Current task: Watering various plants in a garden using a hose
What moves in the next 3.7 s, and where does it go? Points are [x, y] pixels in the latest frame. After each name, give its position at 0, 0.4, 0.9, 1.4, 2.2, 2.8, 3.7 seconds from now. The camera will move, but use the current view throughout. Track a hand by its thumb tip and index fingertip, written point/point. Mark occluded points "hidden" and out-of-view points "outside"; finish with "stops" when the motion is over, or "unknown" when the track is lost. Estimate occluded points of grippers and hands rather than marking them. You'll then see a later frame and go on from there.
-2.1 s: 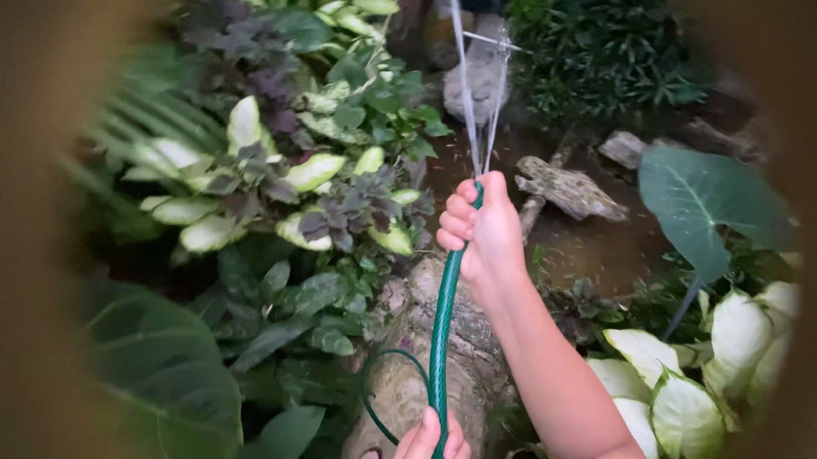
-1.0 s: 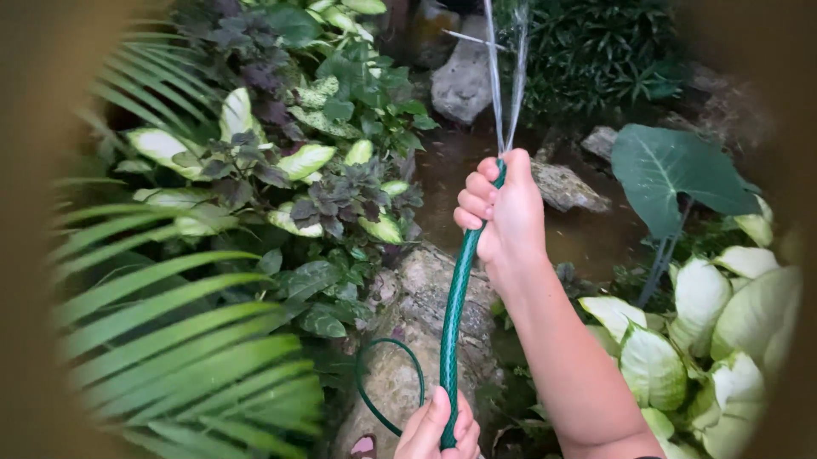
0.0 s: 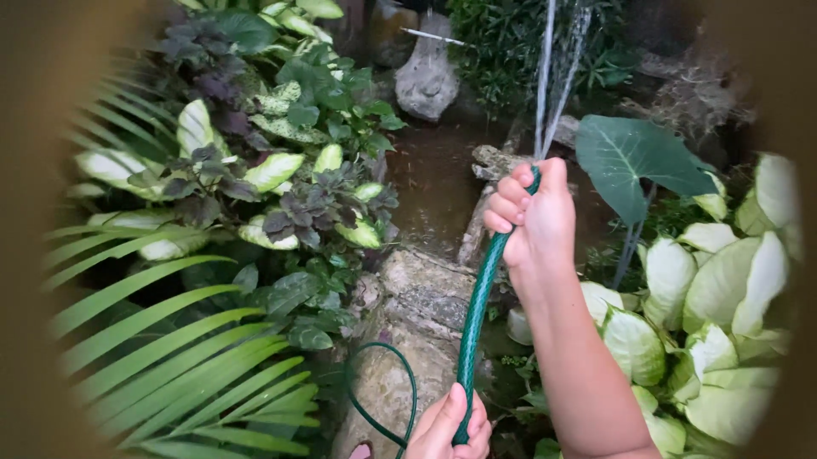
green garden hose: [475, 312] [398, 323] [367, 337] [357, 332] [342, 322] [350, 313] [357, 321]
left hand: [457, 382]/[475, 428] [398, 393]/[424, 428] [366, 388]/[392, 421] [354, 379]/[379, 413] [352, 380]/[370, 403] [350, 363]/[373, 393] [350, 358]/[369, 389]
right hand: [529, 163]/[526, 183] [405, 202]/[405, 215] [374, 228]/[371, 240] [367, 218]/[361, 233] [348, 208]/[342, 222] [369, 204]/[361, 216] [379, 226]/[372, 237]

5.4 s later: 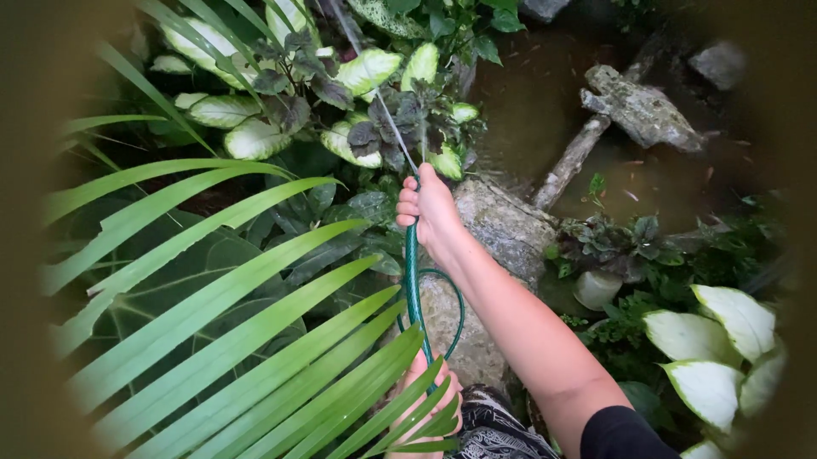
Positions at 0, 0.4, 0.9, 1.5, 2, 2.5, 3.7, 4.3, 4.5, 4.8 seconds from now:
green garden hose: [412, 287] [413, 287] [404, 288] [402, 307] [405, 314] [404, 324] [408, 351] [452, 347] [454, 343] [471, 330]
left hand: [415, 405]/[436, 434] [418, 357]/[424, 387] [412, 371]/[426, 393] [429, 391]/[454, 437] [422, 385]/[447, 408] [414, 387]/[428, 441] [423, 401]/[439, 420] [453, 369]/[470, 406] [456, 365]/[472, 401] [467, 373]/[481, 410]
right hand: [420, 167]/[414, 183] [419, 165]/[417, 182] [406, 163]/[397, 189] [391, 194]/[387, 212] [403, 201]/[398, 219] [405, 218]/[402, 235] [409, 248]/[405, 262] [480, 253]/[470, 266] [482, 265]/[471, 275] [506, 226]/[494, 240]

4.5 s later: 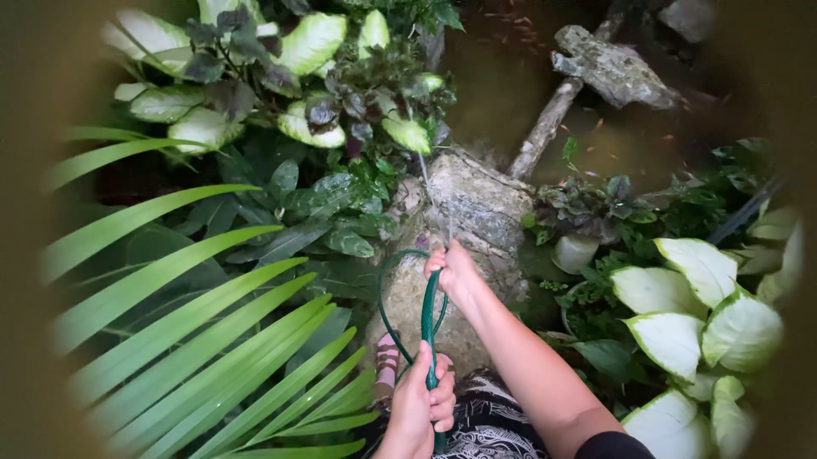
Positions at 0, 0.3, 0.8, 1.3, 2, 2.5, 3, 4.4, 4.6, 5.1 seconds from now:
green garden hose: [428, 319] [438, 304] [432, 304] [446, 313] [462, 311] [467, 321] [409, 321] [379, 255] [373, 248] [373, 244]
left hand: [424, 340]/[442, 374] [433, 346]/[449, 382] [427, 349]/[444, 382] [439, 348]/[451, 384] [456, 359]/[472, 397] [466, 366]/[482, 404] [406, 384]/[430, 422] [400, 337]/[441, 373] [397, 336]/[435, 364] [399, 324]/[434, 362]
right hand: [455, 238]/[444, 250] [470, 196]/[458, 211] [461, 195]/[451, 212] [487, 215]/[476, 228] [497, 198]/[484, 217] [494, 193]/[485, 213] [416, 188]/[416, 207] [354, 54]/[361, 85] [353, 39]/[358, 69] [357, 7]/[361, 42]

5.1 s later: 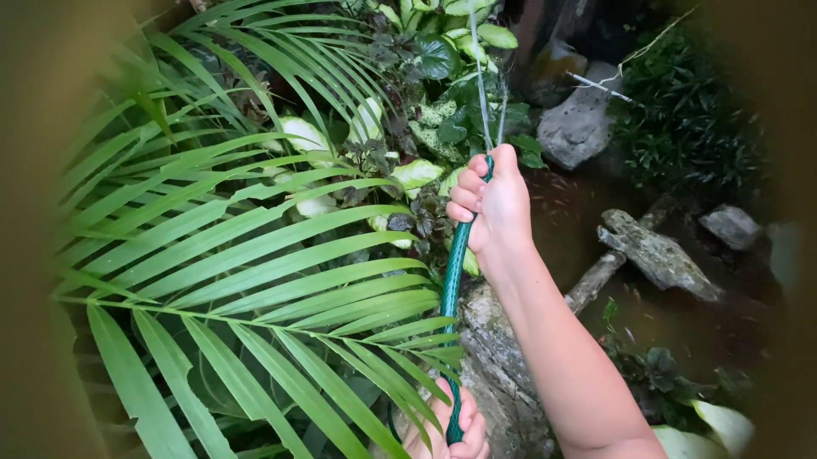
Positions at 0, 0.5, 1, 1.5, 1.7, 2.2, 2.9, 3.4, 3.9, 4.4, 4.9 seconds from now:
green garden hose: [449, 296] [453, 291] [453, 286] [448, 288] [448, 289] [452, 293] [439, 271] [434, 256] [436, 251] [425, 255] [420, 262]
left hand: [444, 379]/[467, 423] [447, 372]/[470, 412] [446, 366]/[470, 405] [442, 363]/[468, 405] [442, 365]/[468, 407] [445, 359]/[472, 404] [435, 334]/[454, 387] [424, 318]/[446, 361] [433, 312]/[450, 363] [425, 322]/[421, 370] [406, 325]/[428, 351]
right hand: [485, 155]/[485, 170] [494, 151]/[493, 167] [495, 141]/[494, 158] [490, 143]/[485, 161] [486, 146]/[486, 164] [501, 151]/[499, 167] [493, 139]/[485, 157] [489, 107]/[480, 127] [488, 104]/[481, 123] [484, 100]/[472, 122] [477, 130]/[467, 146]

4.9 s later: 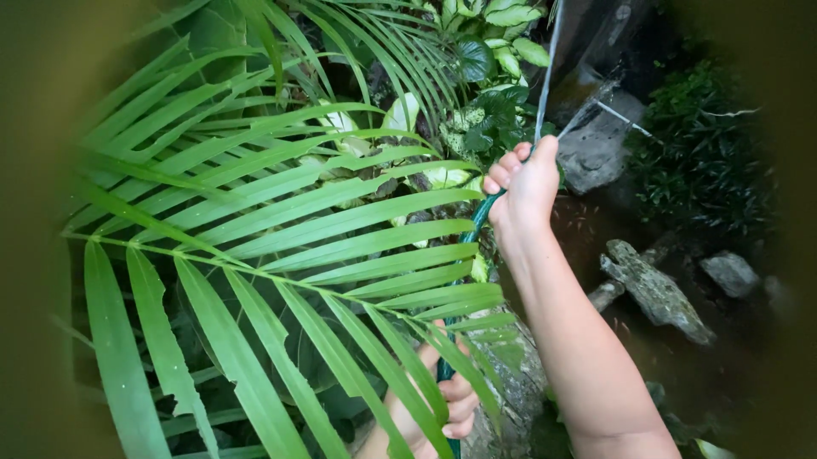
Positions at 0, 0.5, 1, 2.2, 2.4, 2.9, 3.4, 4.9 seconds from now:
green garden hose: [462, 265] [467, 258] [484, 269] [531, 261] [541, 256] [552, 241] [550, 217] [522, 192]
left hand: [438, 326]/[461, 356] [436, 330]/[467, 374] [463, 360]/[492, 403] [511, 344]/[538, 390] [519, 334]/[544, 378] [528, 309]/[552, 348] [525, 287]/[551, 321] [517, 239]/[546, 278]
right hand: [537, 141]/[527, 156] [560, 117]/[545, 138] [534, 131]/[530, 150] [568, 116]/[566, 136] [579, 115]/[579, 134] [598, 105]/[591, 121] [606, 69]/[588, 98] [558, 60]/[564, 78]

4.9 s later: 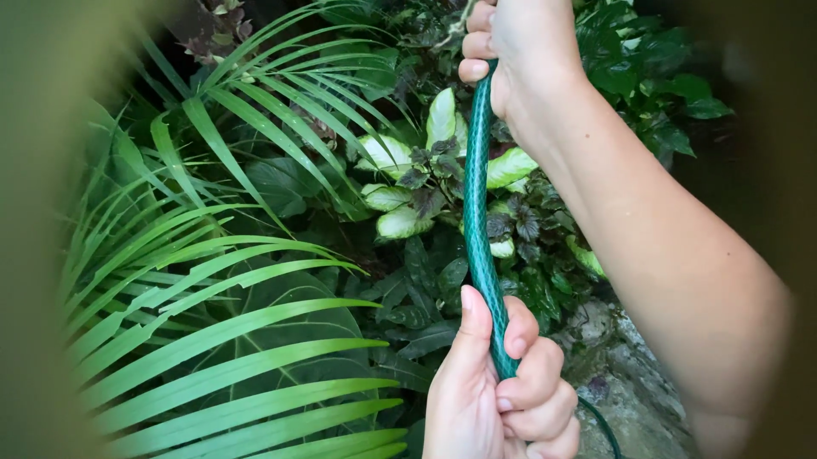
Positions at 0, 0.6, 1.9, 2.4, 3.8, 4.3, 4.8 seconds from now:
green garden hose: [475, 210] [482, 292] outside outside hidden hidden hidden
left hand: [470, 289]/[518, 352] [468, 370]/[502, 439] outside outside outside outside outside
right hand: outside/[510, 4] [538, 82]/[513, 119] [761, 448]/outside outside unknown

